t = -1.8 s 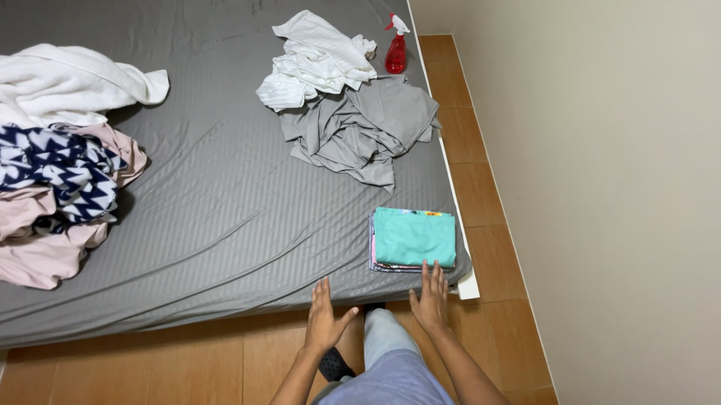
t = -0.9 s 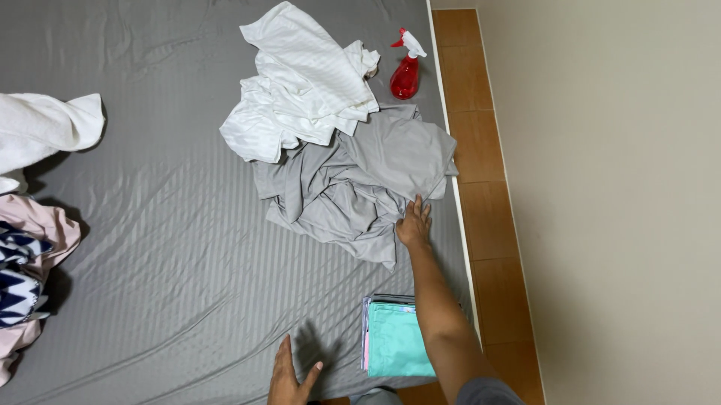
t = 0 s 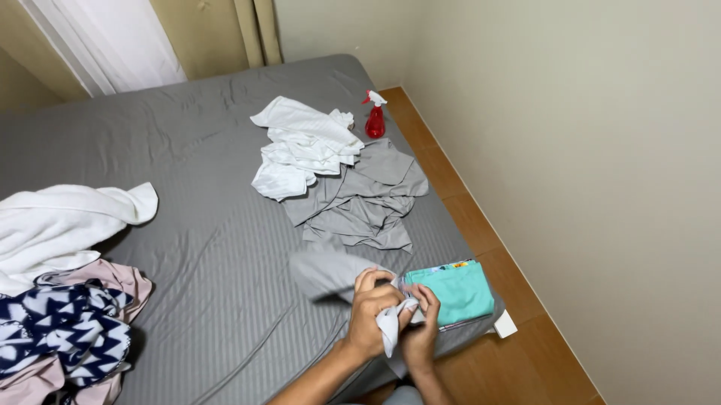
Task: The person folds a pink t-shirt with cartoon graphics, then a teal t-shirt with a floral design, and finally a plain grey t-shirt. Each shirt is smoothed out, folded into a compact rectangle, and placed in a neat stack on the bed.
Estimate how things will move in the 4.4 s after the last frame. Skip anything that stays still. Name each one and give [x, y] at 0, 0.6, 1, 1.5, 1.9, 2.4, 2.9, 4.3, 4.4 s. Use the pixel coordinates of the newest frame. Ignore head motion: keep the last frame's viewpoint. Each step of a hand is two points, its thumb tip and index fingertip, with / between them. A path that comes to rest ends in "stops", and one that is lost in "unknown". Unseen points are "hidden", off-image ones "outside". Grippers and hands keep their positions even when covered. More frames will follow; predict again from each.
plain grey cloth (pillowcase-like): [344, 281] outside outside [186, 297] [38, 276] [217, 341] outside [256, 300] [260, 300]
left hand: [409, 308]/[401, 304] [318, 400]/[326, 332] [126, 300]/[144, 298] [23, 167]/[38, 168] outside [128, 395]/[136, 397] outside [203, 274]/[203, 275] [208, 271]/[208, 272]
right hand: [408, 301]/[421, 288] [502, 354]/[496, 354] [451, 377]/[444, 366] [328, 212]/[336, 208] [375, 224]/[360, 214] [355, 401]/[351, 391] outside [337, 268]/[340, 268] [338, 266]/[342, 266]

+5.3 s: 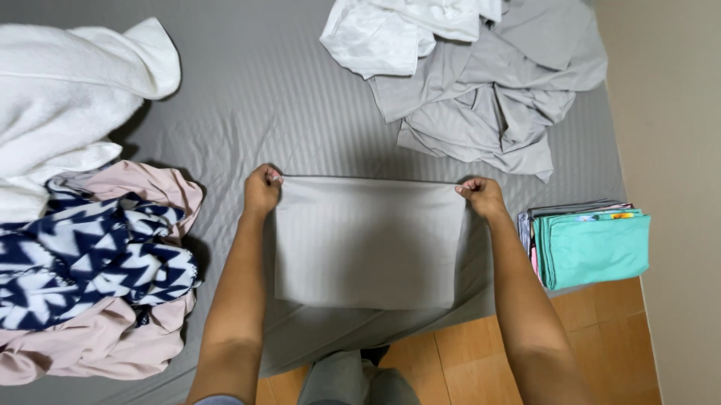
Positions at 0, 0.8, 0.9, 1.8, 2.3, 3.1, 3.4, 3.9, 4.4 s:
plain grey cloth (pillowcase-like): [367, 242] [362, 292] [356, 289] [353, 273] [351, 258] [355, 255] [350, 256] [357, 265] [361, 258]
left hand: [279, 178]/[275, 175] [214, 363]/[215, 357] [237, 361]/[242, 354] [270, 228]/[262, 233] [268, 194]/[266, 202] [272, 304]/[268, 311] [269, 305]/[264, 309] [313, 237]/[296, 214] [312, 228]/[295, 205]
right hand: [456, 190]/[462, 192] [513, 339]/[513, 335] [477, 345]/[476, 341] [435, 215]/[442, 215] [430, 197]/[436, 200] [429, 294]/[439, 302] [427, 294]/[434, 302] [314, 242]/[317, 220] [438, 226]/[453, 210]

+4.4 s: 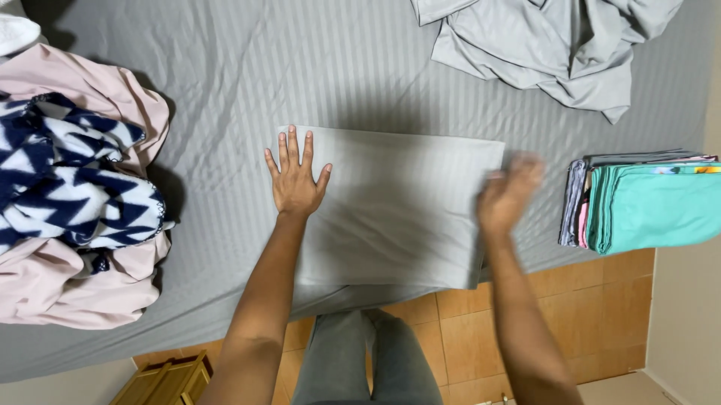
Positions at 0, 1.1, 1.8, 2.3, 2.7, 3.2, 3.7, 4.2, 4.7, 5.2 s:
plain grey cloth (pillowcase-like): [391, 209] [389, 203] [391, 206] [392, 206] [400, 207] [404, 194] [404, 196] [386, 192] [392, 201] [377, 190]
left hand: [329, 165]/[308, 132] [294, 257]/[283, 253] [296, 262]/[292, 279] [302, 260]/[298, 276] [313, 155]/[304, 153] [310, 126]/[305, 133] [315, 126]/[293, 117] [294, 251]/[286, 250] [273, 224]/[262, 229] [279, 122]/[266, 121]
right hand: [497, 175]/[521, 155] [477, 257]/[481, 263] [472, 271]/[473, 274] [470, 271]/[470, 279] [507, 169]/[514, 167] [513, 133]/[515, 141] [503, 135]/[512, 137] [410, 229]/[415, 216] [300, 271]/[298, 275] [287, 271]/[285, 271]

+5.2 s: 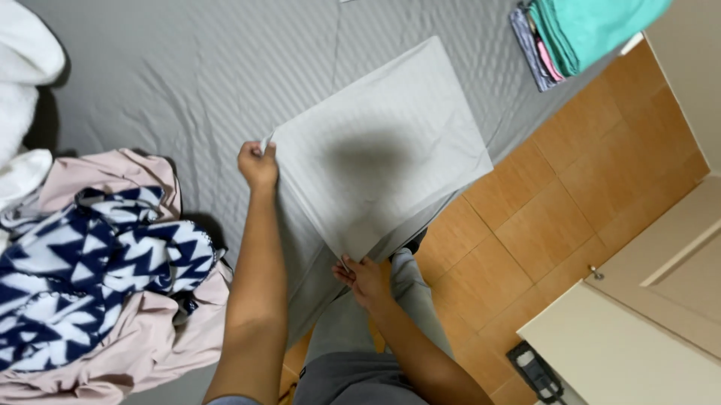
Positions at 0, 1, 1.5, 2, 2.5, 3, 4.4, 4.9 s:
plain grey cloth (pillowcase-like): [381, 152] [536, 113] [407, 152] [394, 176] [384, 137] [383, 128] [375, 132] [364, 131]
left hand: [273, 143]/[263, 148] outside [293, 226]/[301, 218] [312, 253]/[307, 245] [300, 105]/[297, 111] [299, 89]/[297, 100] [309, 164]/[281, 153] [300, 171]/[298, 177]
right hand: [347, 254]/[344, 257] outside [515, 226]/[514, 213] [487, 248]/[487, 239] [459, 99]/[459, 105] [460, 81]/[458, 86] [431, 123]/[437, 99] [308, 97]/[297, 85]

